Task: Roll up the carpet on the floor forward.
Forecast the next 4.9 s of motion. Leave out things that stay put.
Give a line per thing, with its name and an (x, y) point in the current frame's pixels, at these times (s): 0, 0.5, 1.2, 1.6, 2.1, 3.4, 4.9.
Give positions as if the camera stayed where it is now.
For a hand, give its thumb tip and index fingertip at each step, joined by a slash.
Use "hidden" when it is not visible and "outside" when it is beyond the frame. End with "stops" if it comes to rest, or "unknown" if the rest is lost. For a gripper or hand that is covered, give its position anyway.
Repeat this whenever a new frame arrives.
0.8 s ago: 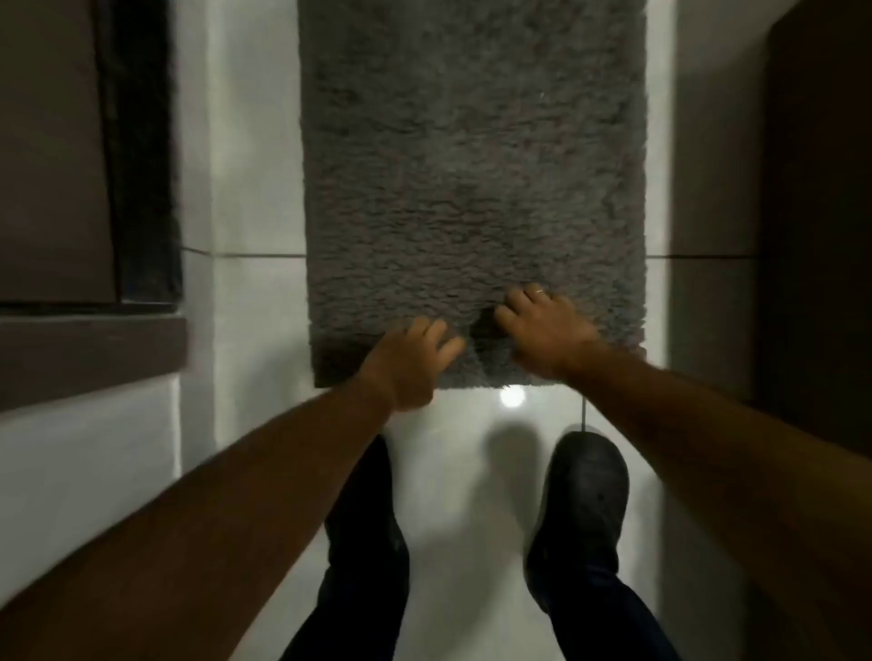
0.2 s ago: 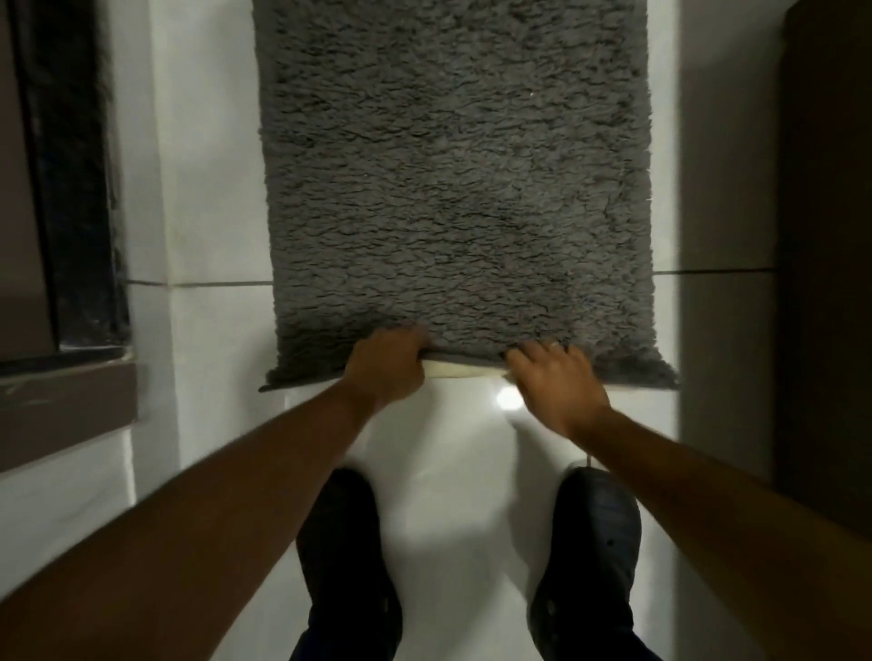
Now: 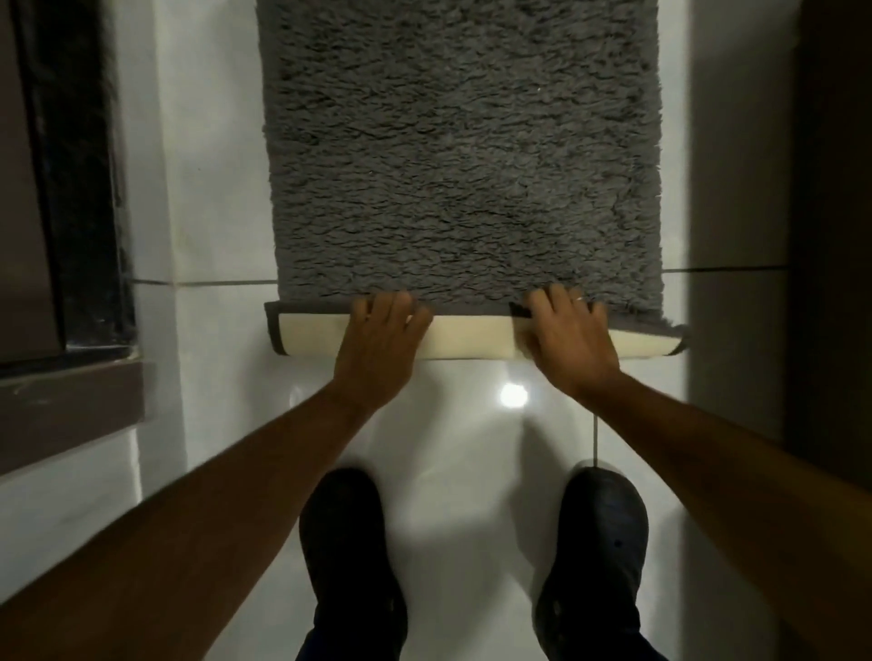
gray shaggy carpet with cream backing: (466, 177) (467, 184) (462, 187) (457, 198) (458, 210) (458, 291) (454, 362)
left hand: (398, 343)/(410, 321) (406, 355)/(412, 323) (429, 390)/(403, 325) (413, 375)/(404, 349) (436, 349)/(403, 310) (419, 408)/(420, 354) (427, 397)/(412, 324)
right hand: (529, 336)/(529, 307) (508, 353)/(529, 317) (511, 327)/(530, 311) (521, 372)/(518, 337) (508, 366)/(525, 294) (497, 413)/(498, 363) (461, 380)/(463, 277)

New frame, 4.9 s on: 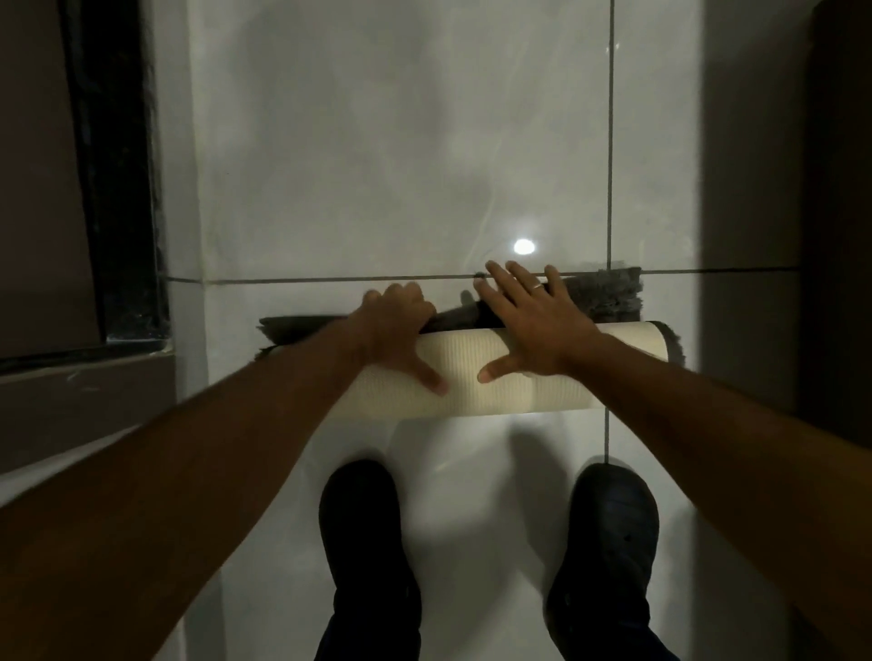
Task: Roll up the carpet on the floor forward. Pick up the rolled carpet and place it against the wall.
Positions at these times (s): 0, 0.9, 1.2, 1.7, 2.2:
gray shaggy carpet with cream backing: (470, 357) outside hidden hidden hidden
right hand: (477, 375)/(479, 277) outside unknown

